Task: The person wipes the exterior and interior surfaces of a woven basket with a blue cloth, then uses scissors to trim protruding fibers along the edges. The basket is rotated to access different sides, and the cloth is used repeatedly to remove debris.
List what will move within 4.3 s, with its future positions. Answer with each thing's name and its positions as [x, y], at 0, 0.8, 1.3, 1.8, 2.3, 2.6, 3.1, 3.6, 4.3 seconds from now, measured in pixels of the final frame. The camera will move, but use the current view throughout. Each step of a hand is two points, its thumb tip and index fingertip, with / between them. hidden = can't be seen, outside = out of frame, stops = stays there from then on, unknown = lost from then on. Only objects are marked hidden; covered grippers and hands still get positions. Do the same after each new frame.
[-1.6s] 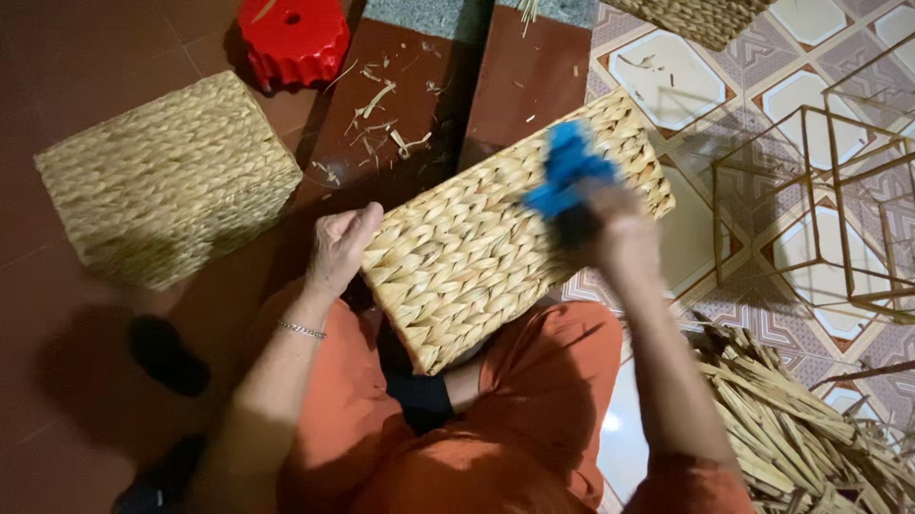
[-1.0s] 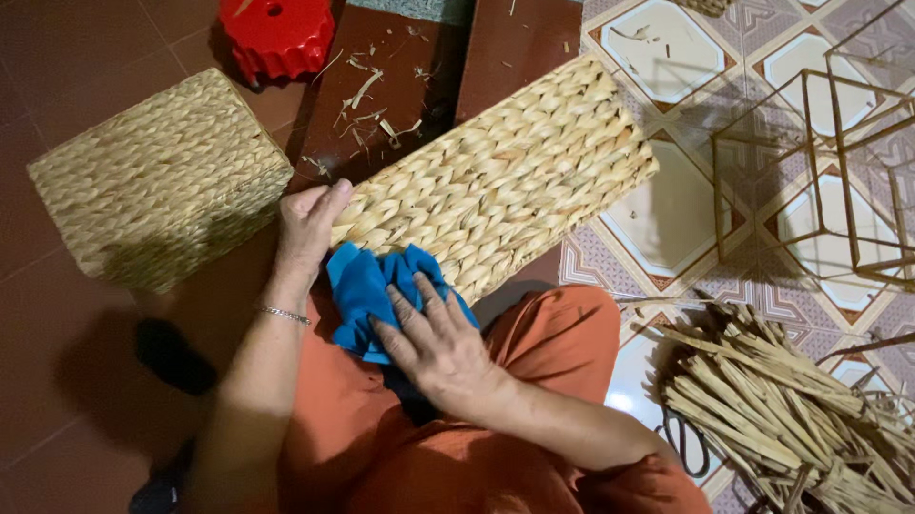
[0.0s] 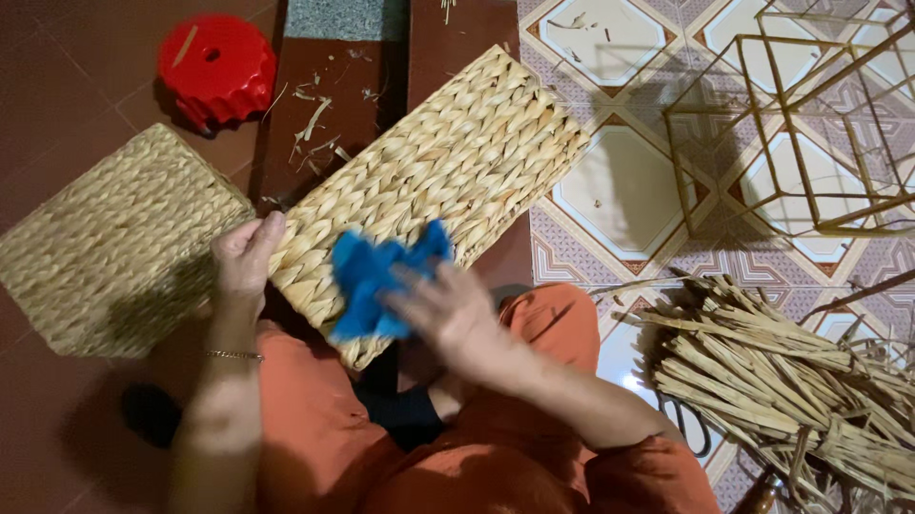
woven basket with handle slots: [429, 200] [417, 197] [406, 217] [432, 234] [461, 185] [419, 185] [338, 215] [375, 231] [352, 243]
blue cloth: [383, 278] [381, 291] [567, 135] [562, 155] [596, 163] [516, 198] [409, 248] [395, 258] [392, 115]
left hand: [277, 218]/[284, 231] [273, 216]/[283, 235] [298, 227]/[294, 222] [435, 128]/[410, 147] [386, 125]/[376, 147] [331, 175]/[328, 188] [340, 240]/[356, 236] [291, 253]/[287, 245] [255, 259]/[272, 281]
right hand: [430, 318]/[394, 284] [423, 335]/[403, 300] [564, 166]/[578, 137] [551, 191]/[572, 160] [600, 173]/[610, 147] [513, 233]/[525, 197] [407, 289]/[407, 255] [403, 310]/[400, 265] [416, 163]/[403, 117]

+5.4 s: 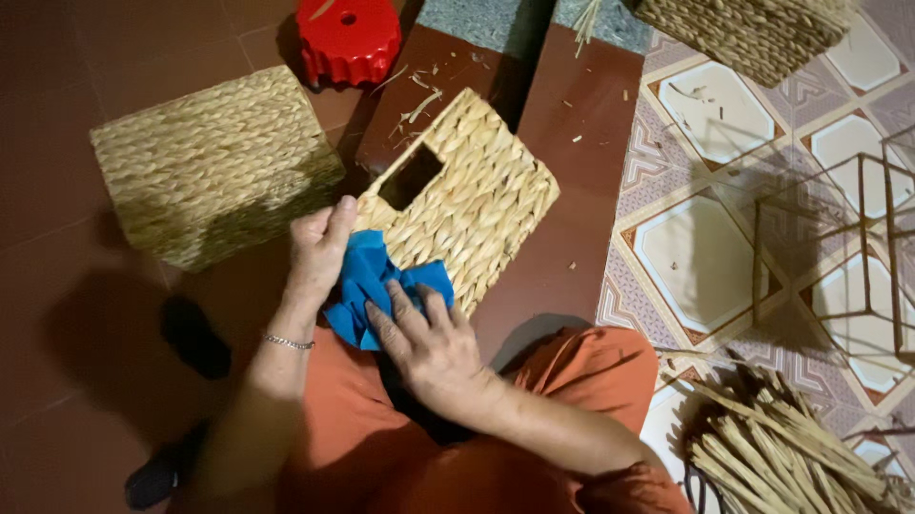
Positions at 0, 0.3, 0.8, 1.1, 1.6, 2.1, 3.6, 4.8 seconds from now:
woven basket with handle slots: [450, 207] [432, 228] [434, 192] [421, 218] [440, 203] [450, 228] [423, 212] [414, 190]
blue cloth: [379, 290] [510, 134] [399, 304] [530, 154] [376, 274] [422, 175] [477, 200] [420, 273]
left hand: [351, 199]/[356, 229] [358, 203]/[345, 241] [334, 189]/[344, 209] [341, 196]/[337, 229] [331, 194]/[338, 234] [337, 203]/[362, 226] [332, 188]/[336, 214] [313, 185]/[316, 214]
right hand: [411, 338]/[388, 305] [514, 183]/[518, 154] [441, 341]/[416, 309] [530, 174]/[539, 152] [419, 309]/[391, 279] [433, 228]/[426, 189] [486, 242]/[484, 205] [452, 326]/[441, 275]

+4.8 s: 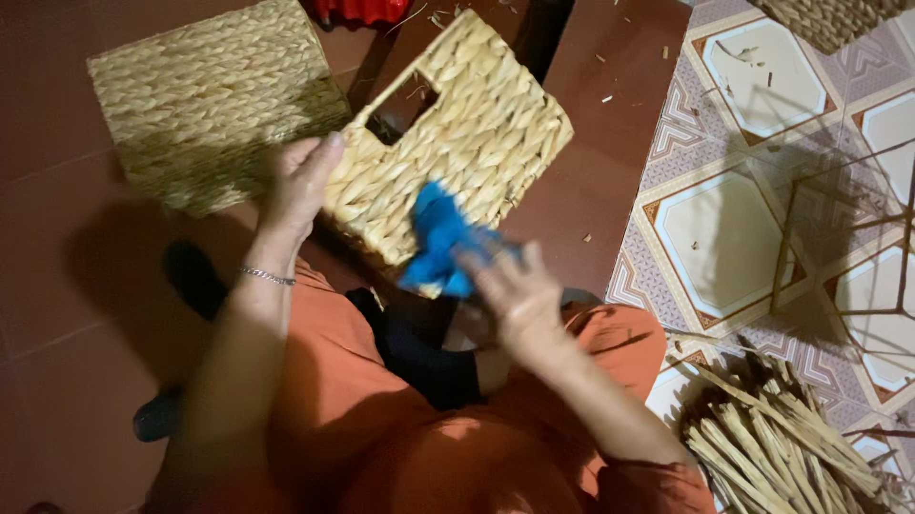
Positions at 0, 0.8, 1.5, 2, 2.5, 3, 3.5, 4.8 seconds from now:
woven basket with handle slots: [446, 150] [491, 204] [504, 191] [528, 195] [535, 192] [562, 203] [570, 194] [597, 189]
blue cloth: [448, 243] [500, 276] [696, 218] [677, 212] [727, 225] [560, 268] [682, 261] [691, 261]
left hand: [337, 139]/[340, 170] [466, 255]/[469, 251] [640, 291]/[629, 269] [440, 162]/[407, 138] [421, 188]/[419, 186] [440, 219]/[440, 217] [452, 226]/[446, 210] [541, 289]/[545, 277]
right hand: [477, 301]/[470, 247] [515, 323]/[512, 281] [688, 237]/[715, 216] [667, 245]/[687, 217] [711, 245]/[739, 224] [567, 301]/[567, 269] [669, 283]/[684, 260] [684, 283]/[706, 262]

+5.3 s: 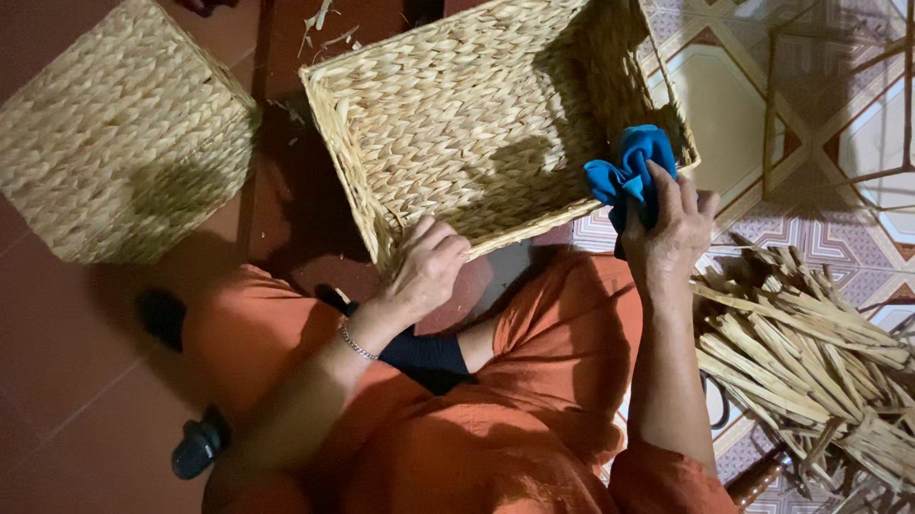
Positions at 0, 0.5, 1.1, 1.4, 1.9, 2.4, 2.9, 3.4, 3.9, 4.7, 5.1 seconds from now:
woven basket with handle slots: [493, 121] [492, 121] [480, 134] [487, 124] [500, 139] [491, 135] [477, 149] [479, 132] [502, 108] [487, 117] [480, 98]
blue cloth: [632, 174] [548, 201] [657, 158] [477, 224] [613, 197] [468, 241] [669, 180] [663, 184] [622, 234] [660, 106] [550, 248]
left hand: [461, 249]/[464, 247] [459, 250]/[460, 252] [467, 249]/[464, 244] [450, 248]/[458, 238] [371, 200]/[328, 176] [397, 231]/[358, 189] [393, 235]/[353, 187] [364, 198]/[341, 138] [453, 156]/[442, 159] [537, 236]/[531, 229] [466, 178]/[448, 181]
right hand: [632, 196]/[651, 163] [550, 238]/[555, 201] [658, 183]/[671, 153] [480, 278]/[477, 234] [621, 208]/[631, 184] [504, 276]/[482, 239] [667, 199]/[690, 164] [666, 196]/[695, 167] [615, 255]/[644, 223] [668, 112]/[687, 89] [550, 287]/[561, 244]

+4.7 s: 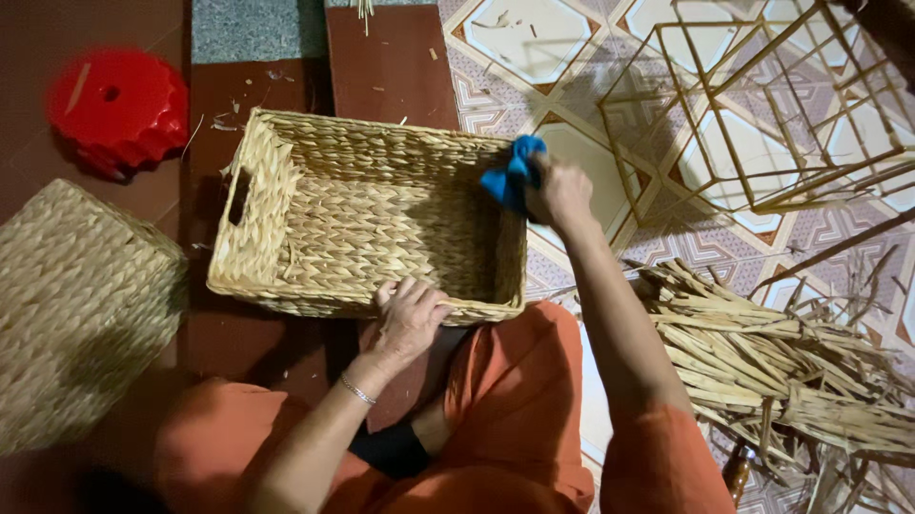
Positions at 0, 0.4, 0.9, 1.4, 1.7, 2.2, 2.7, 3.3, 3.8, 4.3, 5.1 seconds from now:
woven basket with handle slots: [375, 217] [365, 203] [349, 201] [350, 190] [351, 188] [367, 189] [356, 185] [362, 188] [366, 196] [371, 193] [346, 104]
blue cloth: [515, 174] [456, 312] [483, 228] [497, 224] [461, 250] [514, 222] [390, 308] [423, 280] [479, 266] [513, 270] [407, 318]
left hand: [448, 304]/[442, 300] [371, 272]/[357, 278] [427, 338]/[419, 314] [418, 327]/[408, 330] [390, 326]/[385, 329] [376, 312]/[333, 275] [351, 300]/[325, 266] [369, 306]/[323, 276] [325, 300]/[302, 250] [317, 281]/[276, 239] [366, 210]/[377, 130]
right hand: [521, 177]/[529, 157] [468, 346]/[463, 305] [470, 263]/[470, 227] [500, 263]/[492, 225] [465, 288]/[456, 254] [512, 251]/[510, 219] [402, 349]/[392, 313] [443, 318]/[424, 278] [481, 291]/[472, 259] [513, 281]/[519, 257] [403, 294]/[398, 283]

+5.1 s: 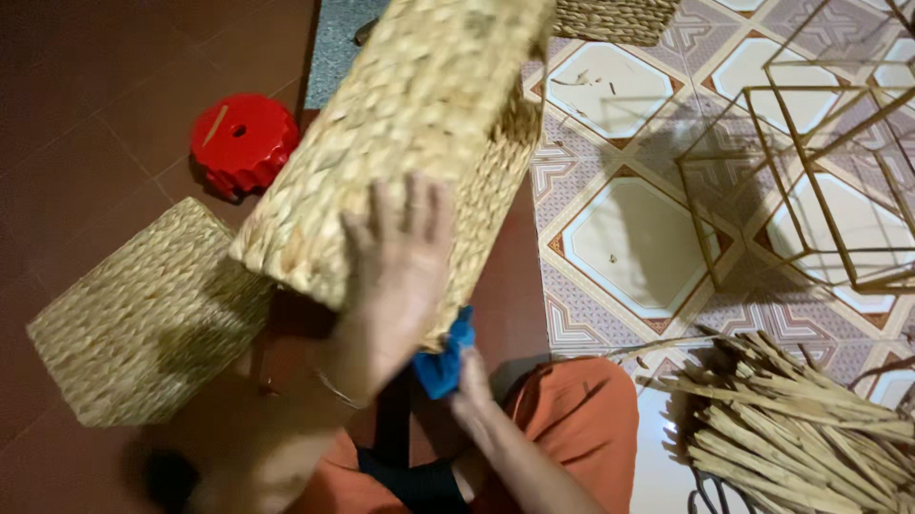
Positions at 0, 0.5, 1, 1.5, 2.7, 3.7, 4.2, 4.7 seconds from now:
woven basket with handle slots: [415, 157] [451, 188] [453, 235] [444, 239] [433, 251] [431, 241] [431, 246] [430, 254]
blue cloth: [445, 360] [418, 373] [462, 415] [444, 406] [458, 350] [414, 361] [543, 281] [422, 367]
left hand: [418, 256]/[437, 185] [439, 260]/[485, 208] [358, 248]/[397, 199] [364, 256]/[381, 208] [307, 222]/[311, 214] [270, 224]/[295, 209] [286, 229]/[283, 206] [296, 236]/[291, 213]
right hand: [444, 336]/[441, 324] [421, 348]/[409, 344] [443, 408]/[444, 394] [430, 390]/[432, 383] [456, 380]/[455, 342] [428, 414]/[408, 364] [535, 307]/[541, 274] [438, 410]/[423, 367]

